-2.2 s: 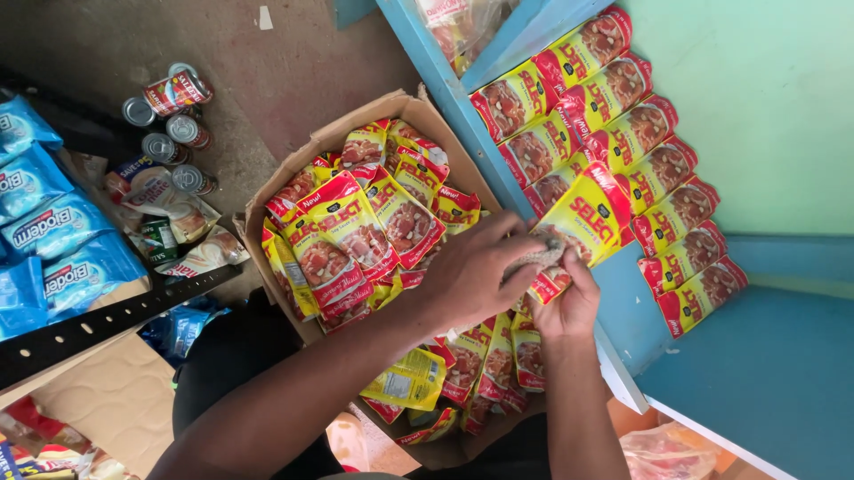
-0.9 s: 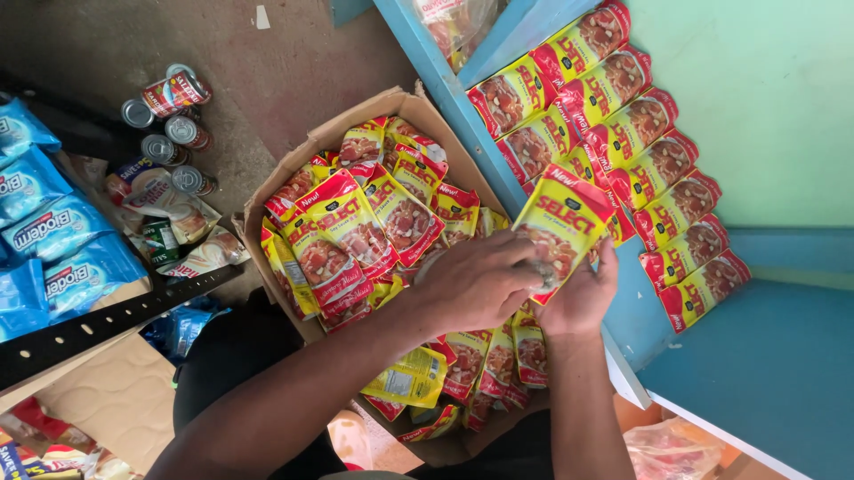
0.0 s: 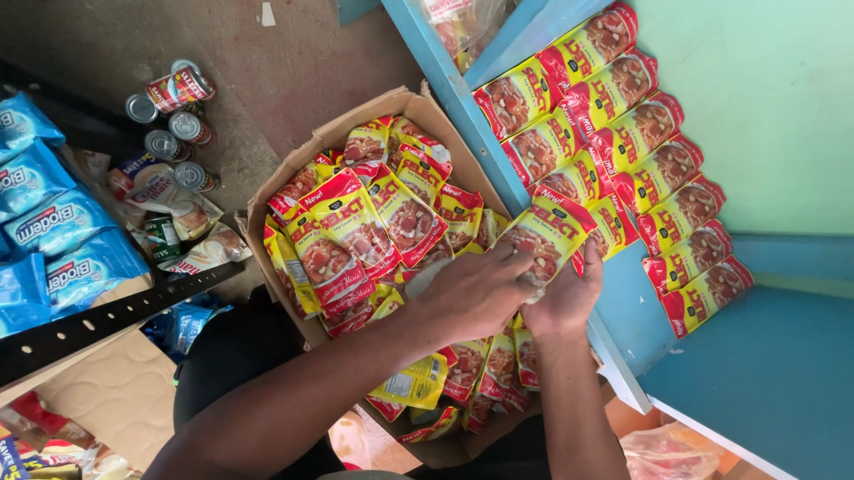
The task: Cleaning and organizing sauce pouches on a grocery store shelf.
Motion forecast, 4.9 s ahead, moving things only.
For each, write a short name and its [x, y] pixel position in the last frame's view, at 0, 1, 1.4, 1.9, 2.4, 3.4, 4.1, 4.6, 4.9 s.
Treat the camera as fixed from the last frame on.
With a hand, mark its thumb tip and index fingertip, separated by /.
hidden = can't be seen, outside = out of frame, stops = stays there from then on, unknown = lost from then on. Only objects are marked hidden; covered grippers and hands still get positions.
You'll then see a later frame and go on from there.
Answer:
yellow and red soy sauce pouch: [544, 243] [584, 233] [562, 230] [511, 252] [522, 234] [554, 247] [541, 257] [532, 247] [542, 247]
grey-beige cleaning cloth: [520, 281] [547, 286] [541, 283] [520, 215] [522, 278] [483, 294] [494, 238] [552, 270] [556, 302]
left hand: [516, 294]/[527, 294] [535, 292]/[557, 289] [534, 290]/[551, 287] [511, 222]/[519, 217] [522, 290]/[527, 281] [525, 222]/[528, 210] [522, 211]/[524, 174] [540, 280]/[562, 270] [545, 310]/[562, 303]
right hand: [598, 244]/[551, 216] [633, 245]/[603, 211] [607, 248]/[581, 216] [559, 252]/[510, 230] [588, 249]/[534, 223] [587, 262]/[568, 222] [593, 247]/[540, 224] [610, 246]/[535, 221] [622, 230]/[528, 203]

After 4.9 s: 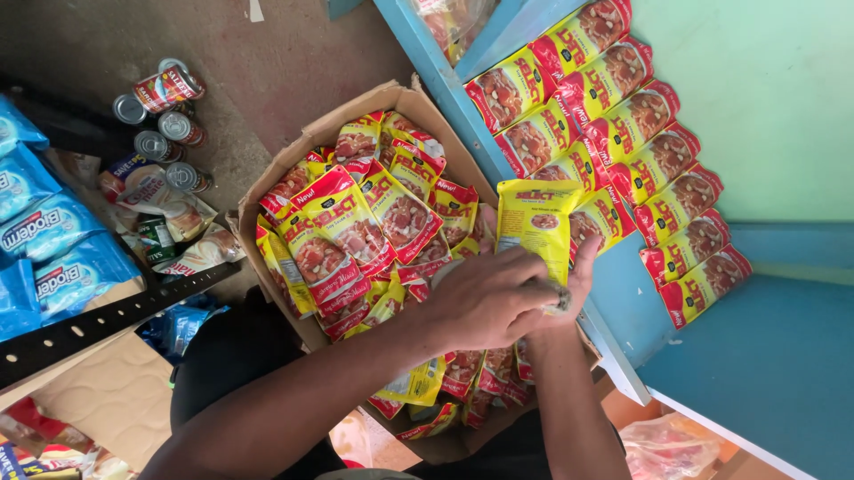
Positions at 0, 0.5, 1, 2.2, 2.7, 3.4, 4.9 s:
yellow and red soy sauce pouch: [535, 240] [518, 263] [528, 244] [553, 258] [550, 260] [550, 264] [525, 272]
grey-beige cleaning cloth: [550, 296] [520, 225] [544, 287] [534, 219] [524, 199] [523, 210] [536, 255]
left hand: [539, 305]/[556, 296] [514, 237]/[527, 222] [533, 293]/[548, 285] [517, 233]/[535, 222] [509, 211]/[529, 194] [505, 235]/[528, 214] [520, 262]/[536, 258]
right hand: [616, 222]/[520, 195] [585, 257]/[512, 240] [609, 236]/[534, 218] [611, 271]/[567, 233] [589, 280]/[549, 249] [581, 285]/[546, 250] [564, 271]/[539, 251]

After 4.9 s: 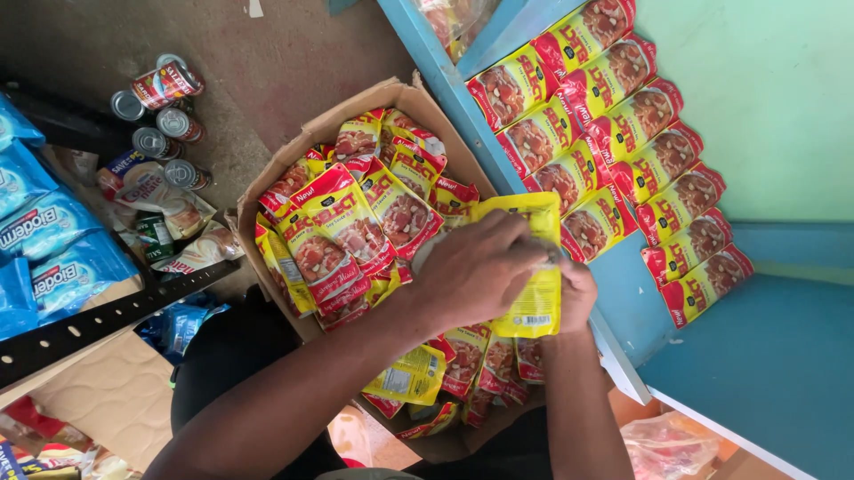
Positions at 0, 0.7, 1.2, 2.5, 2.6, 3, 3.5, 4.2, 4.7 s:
yellow and red soy sauce pouch: [528, 269] [547, 256] [537, 251] [511, 215] [532, 211] [538, 219] [547, 219] [554, 230] [568, 226]
grey-beige cleaning cloth: [539, 252] [538, 241] [531, 245] [523, 230] [536, 242] [548, 271] [541, 270] [544, 263] [547, 253]
left hand: [524, 259]/[540, 255] [521, 245]/[540, 240] [523, 256]/[541, 238] [528, 241]/[535, 218] [536, 256]/[554, 235] [546, 288]/[563, 273] [540, 283]/[549, 267] [535, 274]/[559, 265] [543, 263]/[562, 251]
right hand: [568, 268]/[543, 249] [602, 265]/[562, 226] [580, 255]/[554, 226] [547, 224]/[517, 207] [574, 221]/[535, 196] [569, 229]/[533, 207] [561, 238]/[551, 202] [565, 250]/[555, 207] [576, 253]/[594, 203]

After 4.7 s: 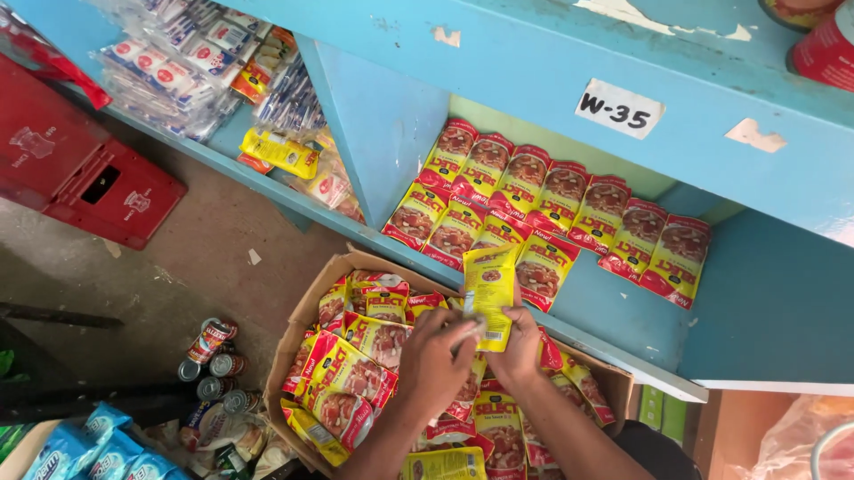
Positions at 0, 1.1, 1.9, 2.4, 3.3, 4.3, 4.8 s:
yellow and red soy sauce pouch: [490, 296] [500, 284] [513, 289] [493, 295] [506, 286] [521, 285] [474, 309]
grey-beige cleaning cloth: [468, 329] [466, 377] [470, 333] [486, 397] [480, 387] [460, 331] [421, 335]
left hand: [470, 339]/[479, 322] [479, 347]/[477, 324] [482, 338]/[485, 334] [461, 347]/[451, 323] [477, 342]/[477, 305] [455, 346]/[477, 330] [417, 292]/[405, 261]
right hand: [505, 313]/[500, 268] [539, 299]/[494, 264] [529, 306]/[507, 273] [495, 328]/[514, 273] [505, 312]/[504, 276] [529, 297]/[518, 273] [496, 330]/[477, 297]

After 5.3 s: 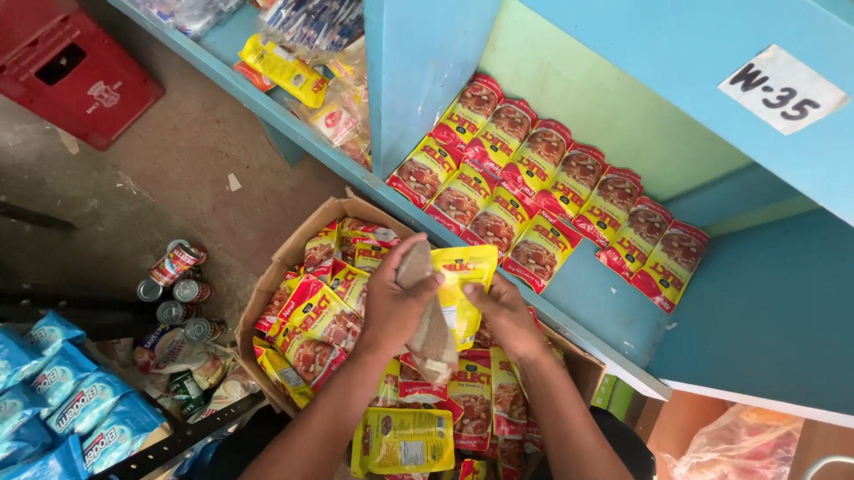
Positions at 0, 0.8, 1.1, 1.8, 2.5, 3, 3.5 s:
yellow and red soy sauce pouch: [462, 291] [541, 304] [518, 301] [519, 280] [602, 260] [585, 264] [581, 261]
grey-beige cleaning cloth: [427, 313] [413, 330] [418, 345] [434, 338] stops
left hand: [440, 273]/[421, 229] [498, 305]/[499, 304] [485, 300]/[486, 319] [504, 313]/[495, 309] [588, 283]/[568, 273] [576, 289]/[557, 279] [570, 295]/[560, 282]
right hand: [471, 289]/[461, 279] [582, 309]/[526, 235] [563, 264]/[502, 245] [542, 263]/[540, 253] [626, 250]/[636, 243] [601, 261]/[625, 245] [593, 261]/[614, 246]

